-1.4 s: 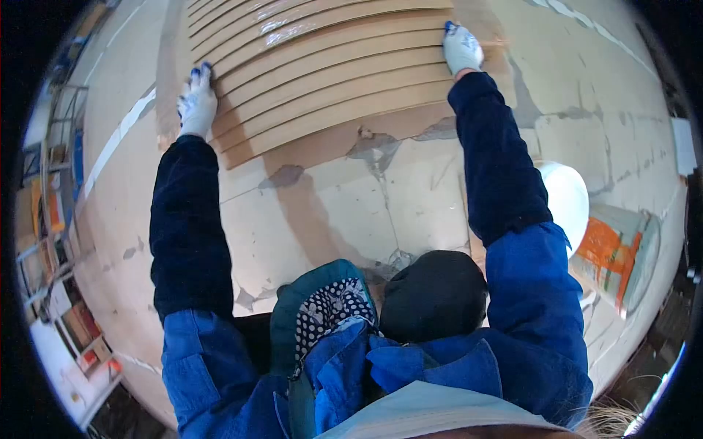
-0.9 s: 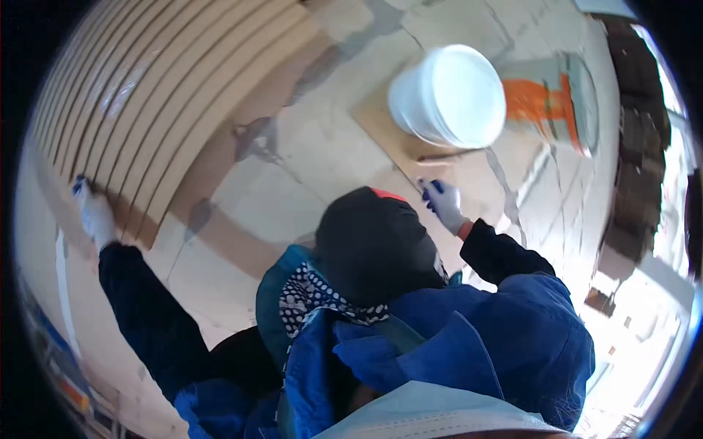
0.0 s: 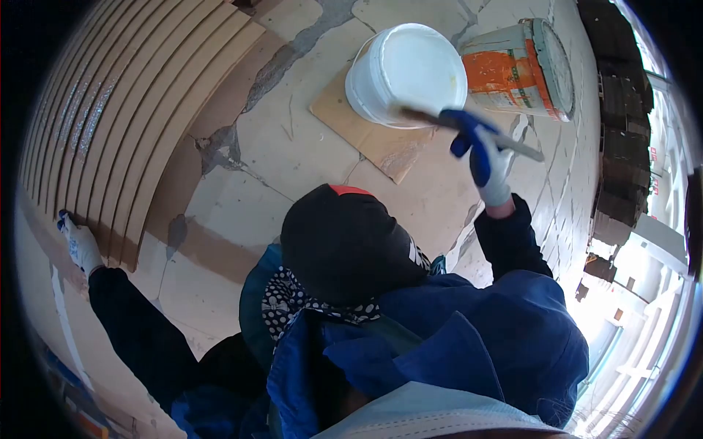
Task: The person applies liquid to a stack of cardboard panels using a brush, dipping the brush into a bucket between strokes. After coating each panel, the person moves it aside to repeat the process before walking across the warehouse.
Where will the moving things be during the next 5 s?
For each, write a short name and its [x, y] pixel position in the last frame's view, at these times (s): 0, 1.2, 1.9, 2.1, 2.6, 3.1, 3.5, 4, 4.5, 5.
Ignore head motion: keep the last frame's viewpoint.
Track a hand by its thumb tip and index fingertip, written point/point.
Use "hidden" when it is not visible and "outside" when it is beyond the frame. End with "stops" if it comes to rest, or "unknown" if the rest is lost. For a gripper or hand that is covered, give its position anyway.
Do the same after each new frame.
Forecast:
wide wooden-handled brush: [459, 127] [477, 67] [436, 74] [252, 81] [105, 167] [86, 137] [128, 177] [109, 179] [95, 169] [141, 195]
right hand: [469, 126]/[455, 113] [513, 76]/[491, 71] [423, 81]/[422, 70] [257, 105]/[235, 89] [97, 175]/[102, 163] [84, 142]/[79, 141] [114, 175]/[116, 162] [103, 182]/[107, 169] [88, 174]/[90, 165] [138, 195]/[134, 191]

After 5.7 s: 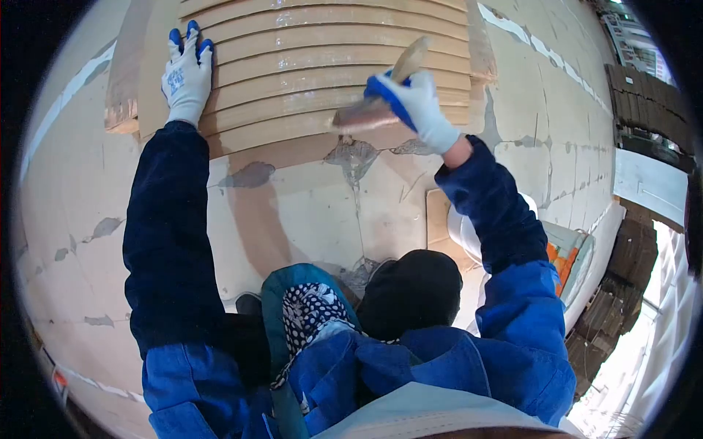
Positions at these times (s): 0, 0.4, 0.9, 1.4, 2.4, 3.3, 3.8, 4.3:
wide wooden-handled brush: [380, 97] [392, 48] [420, 74] [400, 22] [418, 108] [345, 84] outside hidden
right hand: [376, 82]/[381, 87] [394, 31]/[391, 39] [427, 69]/[418, 50] [410, 28]/[400, 19] [412, 112]/[410, 109] [335, 57]/[347, 55] outside outside

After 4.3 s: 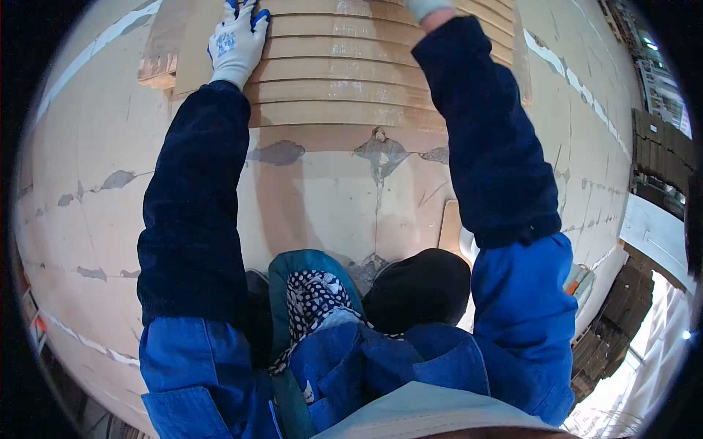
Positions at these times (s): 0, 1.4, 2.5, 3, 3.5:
wide wooden-handled brush: hidden [433, 137] [466, 86] [426, 10] hidden
right hand: outside [429, 144]/[434, 134] [470, 76]/[461, 72] outside unknown

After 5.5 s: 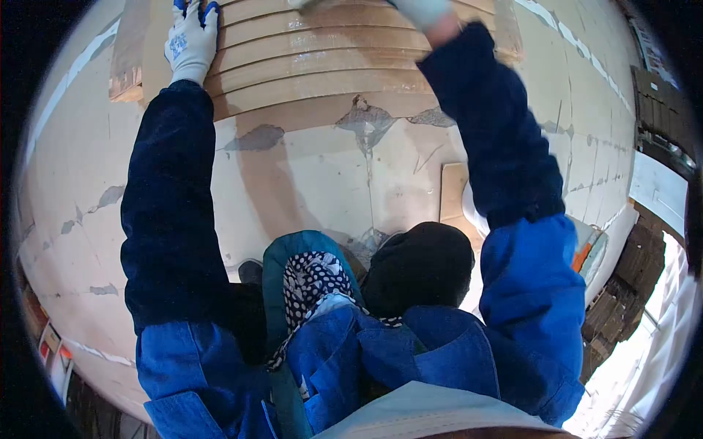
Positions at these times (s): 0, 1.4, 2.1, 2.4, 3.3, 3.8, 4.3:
wide wooden-handled brush: [335, 3] [327, 153] [330, 42] [346, 65] [403, 83] [461, 241] [453, 234]
fanned stack of cardboard panels: [346, 35] [346, 35] [346, 35] [346, 35] [346, 35] [346, 35] [379, 14]
left hand: [208, 9]/outside [214, 5]/outside [214, 8]/outside [215, 7]/outside [214, 6]/outside [211, 36]/[186, 18] [203, 95]/[203, 100]
right hand: outside [331, 143]/[329, 133] [324, 43]/[340, 43] [333, 60]/[351, 64] [427, 79]/[427, 73] [477, 242]/[477, 242] [475, 260]/[484, 257]

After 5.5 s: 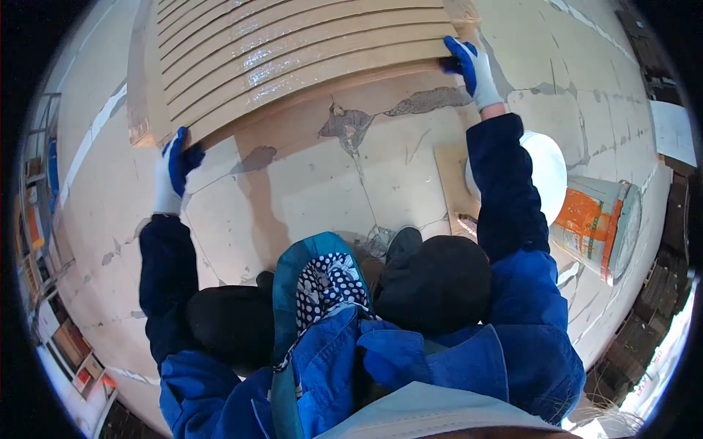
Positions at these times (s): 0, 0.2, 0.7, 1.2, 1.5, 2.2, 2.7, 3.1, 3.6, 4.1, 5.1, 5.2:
left hand: [187, 128]/[187, 137] [191, 137]/[191, 136] [187, 127]/[192, 129] [185, 116]/[192, 121] [187, 110]/[193, 118] [185, 108]/[178, 115] [181, 118]/[186, 128] [202, 134]/[198, 147] [194, 132]/[190, 130] [199, 116]/[198, 121] [192, 105]/[188, 116] [192, 105]/[188, 118]
right hand: [450, 40]/[447, 46] [446, 45]/[443, 48] [440, 43]/[442, 52] [437, 38]/[439, 47] [436, 33]/[440, 45] [448, 25]/[448, 36] [447, 33]/[442, 40] [440, 44]/[454, 58] [441, 44]/[436, 48] [434, 34]/[435, 44] [420, 20]/[432, 25] [421, 21]/[432, 25]

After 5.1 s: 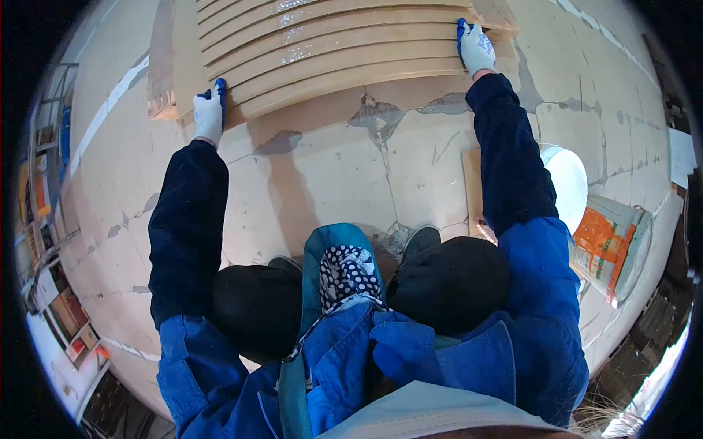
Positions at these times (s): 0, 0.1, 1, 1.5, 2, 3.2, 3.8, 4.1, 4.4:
wide wooden-handled brush: [487, 229] [487, 229] [487, 229] [501, 235] [577, 234] [576, 221] [574, 216] [582, 219] [582, 221]
fanned stack of cardboard panels: [332, 33] [332, 34] [328, 26] [328, 27] [329, 19] [318, 23] stops
left hand: [218, 81]/[213, 92] [219, 80]/[213, 93] [213, 107]/[224, 104] [223, 103]/[225, 114] [225, 101]/[227, 112] [222, 109]/[223, 96] [214, 92]/[222, 95] stops
right hand: [461, 21]/[470, 28] [462, 22]/[471, 28] [461, 203]/[462, 199] [506, 233]/[507, 234] [587, 247]/[590, 237] [587, 231]/[591, 220] [588, 220]/[586, 211] [595, 234]/[596, 226] [591, 235]/[596, 224]

